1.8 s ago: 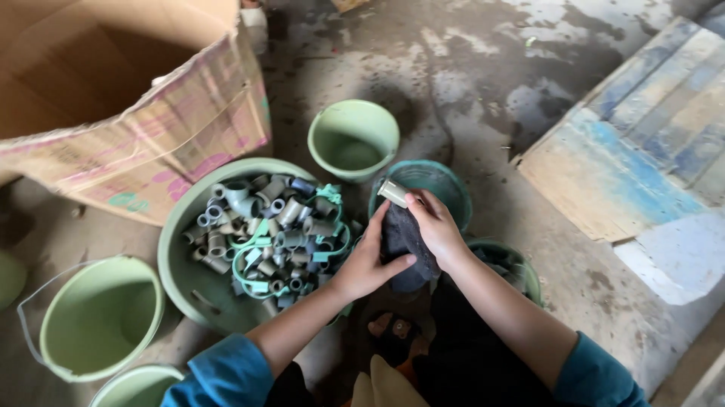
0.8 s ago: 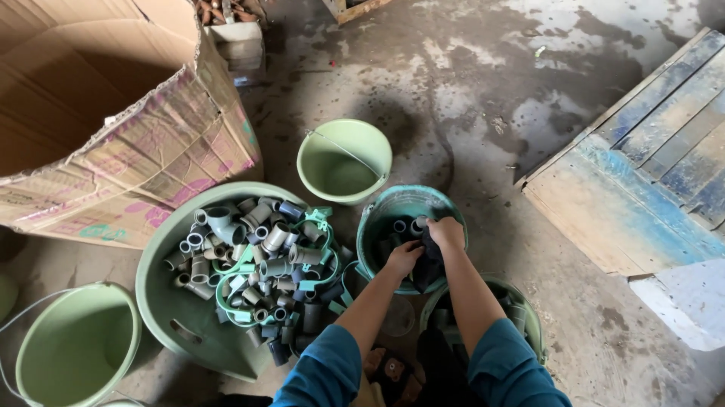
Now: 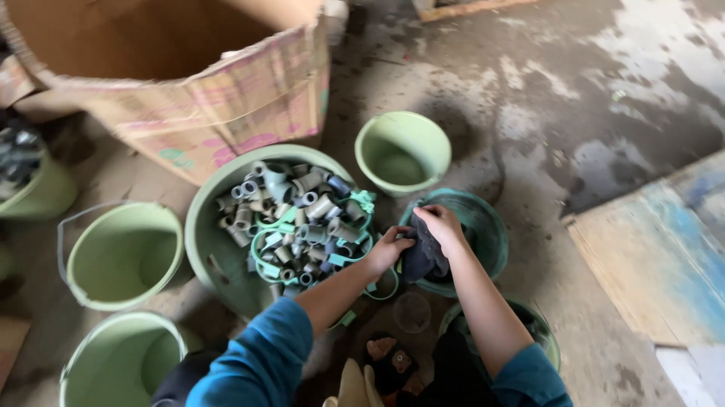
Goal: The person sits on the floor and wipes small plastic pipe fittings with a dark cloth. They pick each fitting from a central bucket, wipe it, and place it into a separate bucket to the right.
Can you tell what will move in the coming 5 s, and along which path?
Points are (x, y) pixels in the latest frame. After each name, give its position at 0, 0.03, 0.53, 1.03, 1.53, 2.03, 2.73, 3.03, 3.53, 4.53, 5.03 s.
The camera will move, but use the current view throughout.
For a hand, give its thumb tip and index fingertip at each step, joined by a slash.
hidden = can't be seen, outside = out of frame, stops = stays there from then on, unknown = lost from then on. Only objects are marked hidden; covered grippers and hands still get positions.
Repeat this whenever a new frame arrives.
dark wiping cloth: (424, 249) (415, 250) (275, 267) (220, 278) (247, 273) (278, 258) (235, 275) (250, 272) (286, 288) (284, 303) (307, 288)
gray-green pipe reducer: hidden hidden hidden hidden hidden (236, 277) hidden hidden hidden (247, 283) (225, 262)
left hand: (414, 240)/(412, 230) (406, 238)/(403, 229) (257, 252)/(276, 234) (281, 268)/(284, 265) (304, 270)/(307, 270) (240, 292)/(238, 272) (238, 283)/(254, 270) (243, 286)/(242, 276) (273, 291)/(252, 274) (240, 302)/(228, 271) (229, 273)/(232, 250)
right hand: (411, 208)/(421, 212) (401, 208)/(412, 209) (254, 253)/(260, 211) (202, 270)/(201, 230) (233, 259)/(235, 224) (281, 243)/(279, 215) (232, 276)/(227, 260) (239, 271)/(246, 248) (257, 247)/(268, 248) (258, 241)/(257, 245) (289, 231)/(275, 244)

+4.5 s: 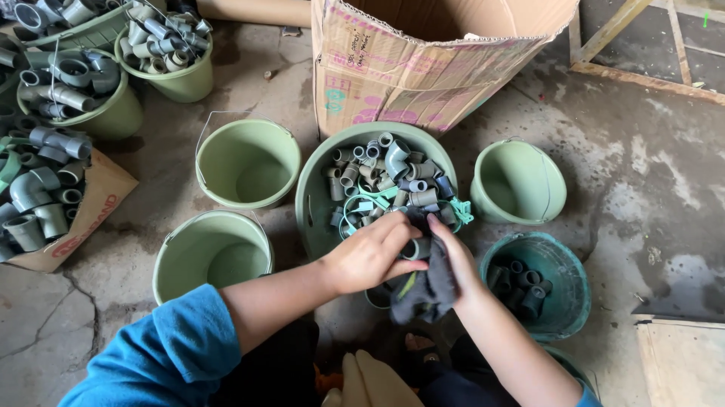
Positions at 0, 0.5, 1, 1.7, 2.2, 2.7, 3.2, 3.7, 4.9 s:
dark wiping cloth: (425, 280) (432, 275) (394, 236) (451, 301) (453, 258) (443, 241) (446, 275) (428, 249) (431, 265)
gray-green pipe reducer: (413, 249) (418, 224) hidden hidden (402, 231) (403, 234) (408, 236) (389, 249) (405, 222)
left hand: (426, 266)/(418, 233) (421, 236)/(427, 216) (402, 222)/(405, 224) (431, 271)/(418, 274) (397, 242)/(395, 215) (403, 248)/(399, 223) (399, 240)/(406, 229) (389, 228)/(391, 261) (417, 241)/(414, 205)
right hand: (431, 216)/(414, 217) (439, 217)/(416, 222) (383, 260)/(390, 218) (440, 227)/(437, 226) (440, 225)/(442, 213) (441, 247)/(437, 234) (426, 252)/(426, 238) (429, 250)/(415, 253) (425, 240)/(429, 220)

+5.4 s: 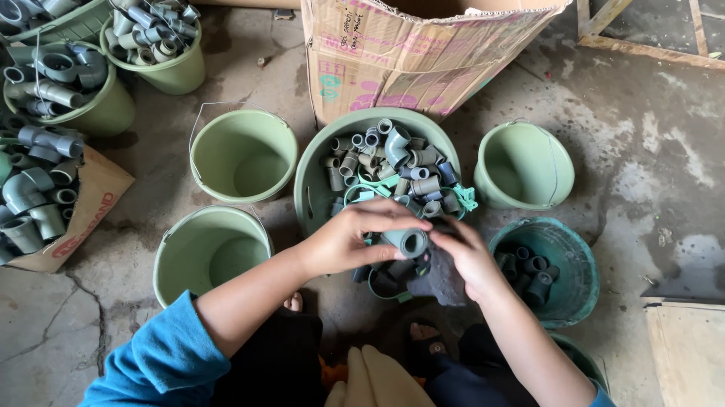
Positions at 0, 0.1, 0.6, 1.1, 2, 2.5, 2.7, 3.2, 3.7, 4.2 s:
dark wiping cloth: (437, 276) (443, 251) (446, 269) (441, 252) (451, 269) (432, 250) (441, 250) (429, 282) (469, 288) (582, 315)
gray-green pipe reducer: (406, 241) (397, 228) (420, 240) (402, 249) (416, 225) (411, 235) (429, 236) (434, 232) (442, 219) (581, 251)
left hand: (408, 257)/(428, 223) (404, 245)/(419, 207) (421, 241)/(424, 238) (409, 224)/(414, 252) (411, 233)/(415, 224) (424, 250)/(418, 206) (433, 253)/(443, 213) (430, 245)/(428, 214) (440, 217)/(431, 207) (586, 280)/(575, 263)
right hand: (418, 235)/(419, 218) (435, 228)/(437, 204) (434, 237)/(434, 223) (428, 250)/(431, 239) (453, 232)/(447, 225) (435, 227)/(447, 208) (467, 209)/(455, 198) (450, 208)/(434, 227) (452, 244)/(452, 220) (575, 260)/(572, 257)

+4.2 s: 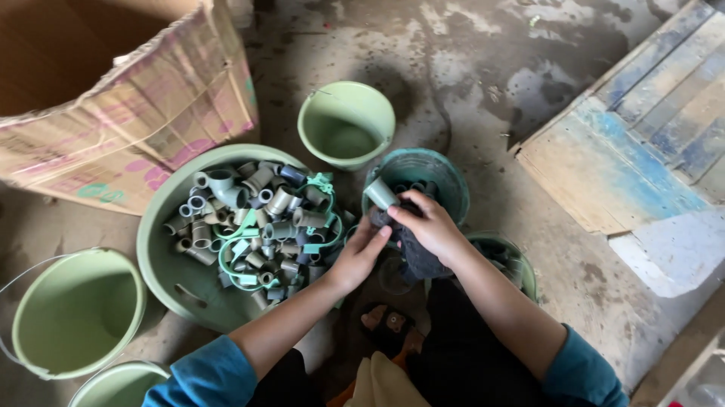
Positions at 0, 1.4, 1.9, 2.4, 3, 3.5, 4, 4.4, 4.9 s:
dark wiping cloth: (417, 246) (408, 219) (278, 255) (221, 283) (223, 262) (241, 259) (229, 247) (207, 300) (226, 280)
mint green plastic pipe clamp: (238, 236) (238, 236) (238, 236) (238, 236) (238, 236) (219, 244) (200, 269) (169, 286) (235, 282)
left hand: (393, 221)/(389, 205) (389, 247)/(390, 240) (268, 264)/(271, 258) (216, 288)/(216, 280) (234, 283)/(235, 283) (221, 273)/(218, 273) (206, 292)/(210, 297) (191, 315)/(198, 334) (216, 302)/(228, 308)
right hand: (377, 210)/(384, 202) (389, 191)/(401, 188) (235, 233)/(247, 227) (170, 264)/(183, 255) (178, 247)/(190, 240) (216, 220)/(233, 222) (227, 208)/(249, 198) (198, 312)/(200, 281) (208, 221)/(204, 238)

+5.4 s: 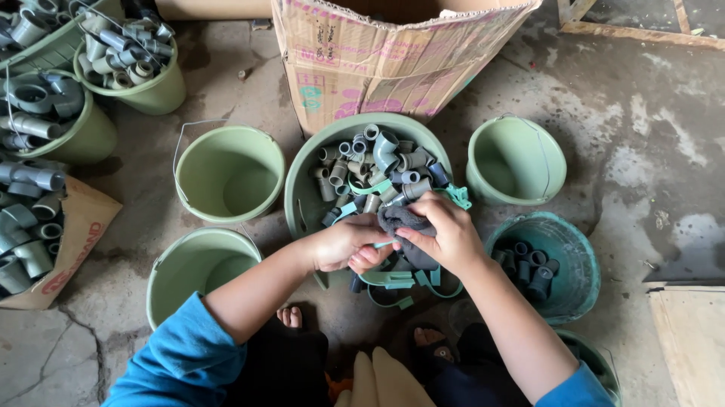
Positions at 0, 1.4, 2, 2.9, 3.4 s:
dark wiping cloth: (408, 232) (428, 208) (412, 253) (440, 272) (442, 252)
mint green plastic pipe clamp: (384, 258) (362, 208) (407, 189) (403, 260) (418, 249)
left hand: (401, 229)/(373, 252) (404, 231)/(411, 194) (413, 228)/(402, 217) (415, 222)/(411, 214) (394, 217)/(386, 213)
right hand: (394, 231)/(405, 212) (422, 191)/(439, 171) (405, 197)/(411, 203) (404, 236)/(404, 215) (416, 223)/(413, 182)

